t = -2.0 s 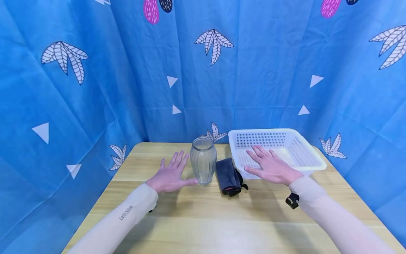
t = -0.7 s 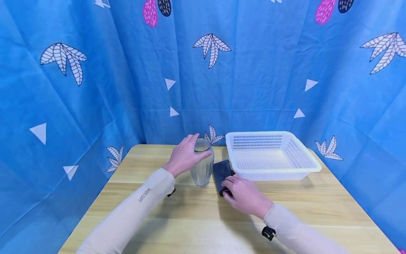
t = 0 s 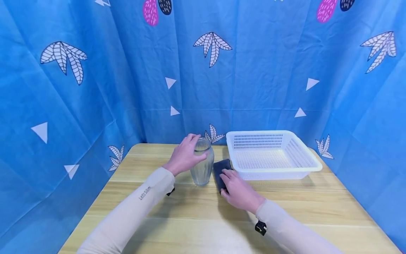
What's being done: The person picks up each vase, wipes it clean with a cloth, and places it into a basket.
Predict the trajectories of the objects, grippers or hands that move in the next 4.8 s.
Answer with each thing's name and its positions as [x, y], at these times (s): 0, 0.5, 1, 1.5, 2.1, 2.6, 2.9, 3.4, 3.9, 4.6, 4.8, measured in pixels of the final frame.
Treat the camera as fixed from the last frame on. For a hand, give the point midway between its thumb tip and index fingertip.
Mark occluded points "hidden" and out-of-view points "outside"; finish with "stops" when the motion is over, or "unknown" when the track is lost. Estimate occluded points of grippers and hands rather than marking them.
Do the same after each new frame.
dark gray folded cloth: [223, 175] [222, 175] [221, 178] [219, 180] [218, 182] [219, 186] [218, 187] [218, 186] [218, 167] [215, 168] [214, 181]
right hand: [218, 182] [218, 175] [218, 178] [217, 175] [217, 175] [215, 180] [217, 180] [214, 180] [215, 158] [213, 161] [212, 172]

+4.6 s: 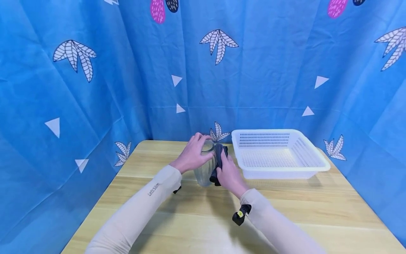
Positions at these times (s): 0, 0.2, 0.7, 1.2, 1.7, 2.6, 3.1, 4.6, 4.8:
dark gray folded cloth: [218, 164] [217, 177] [221, 170] [219, 153] [219, 166] [223, 165] [221, 164] [221, 161] [221, 167]
right hand: [217, 158] [216, 169] [218, 162] [215, 147] [218, 159] [219, 154] [218, 155] [219, 152] [219, 160]

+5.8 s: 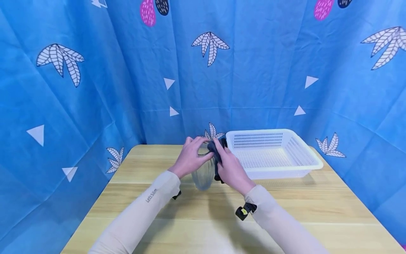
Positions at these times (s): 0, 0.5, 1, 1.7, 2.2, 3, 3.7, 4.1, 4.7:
dark gray folded cloth: [218, 158] [217, 176] [218, 176] [217, 163] [215, 185] [215, 160] [216, 183] [218, 173] [216, 173]
right hand: [214, 151] [214, 168] [215, 164] [214, 154] [214, 175] [213, 150] [213, 174] [215, 162] [215, 165]

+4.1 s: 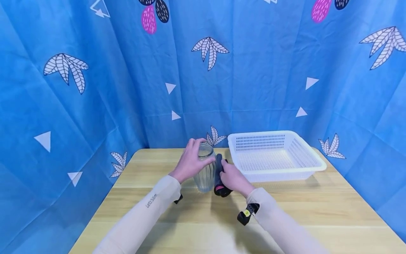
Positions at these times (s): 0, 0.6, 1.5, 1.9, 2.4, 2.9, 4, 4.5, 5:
dark gray folded cloth: [220, 176] [219, 176] [219, 165] [218, 170] [218, 187] [219, 170] [218, 179] [216, 160] [215, 186]
right hand: [217, 165] [218, 167] [215, 155] [217, 161] [216, 180] [215, 159] [215, 171] [213, 152] [213, 182]

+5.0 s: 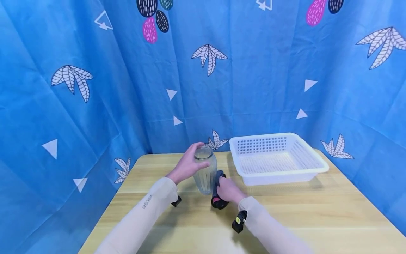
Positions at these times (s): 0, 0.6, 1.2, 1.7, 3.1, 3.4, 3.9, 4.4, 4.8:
dark gray folded cloth: [218, 190] [219, 163] [220, 176] [222, 187] [220, 183] [221, 187] [219, 165] [219, 185] [221, 180]
right hand: [215, 186] [215, 153] [218, 171] [218, 183] [218, 177] [218, 181] [217, 156] [218, 182] [218, 172]

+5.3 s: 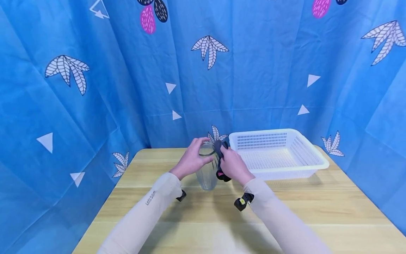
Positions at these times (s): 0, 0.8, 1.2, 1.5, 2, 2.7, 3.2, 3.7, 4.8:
dark gray folded cloth: [221, 159] [221, 175] [219, 155] [218, 158] [220, 182] [220, 162] [219, 176] [221, 175] [219, 183]
right hand: [217, 152] [216, 165] [213, 145] [214, 149] [215, 170] [216, 150] [216, 166] [218, 163] [216, 175]

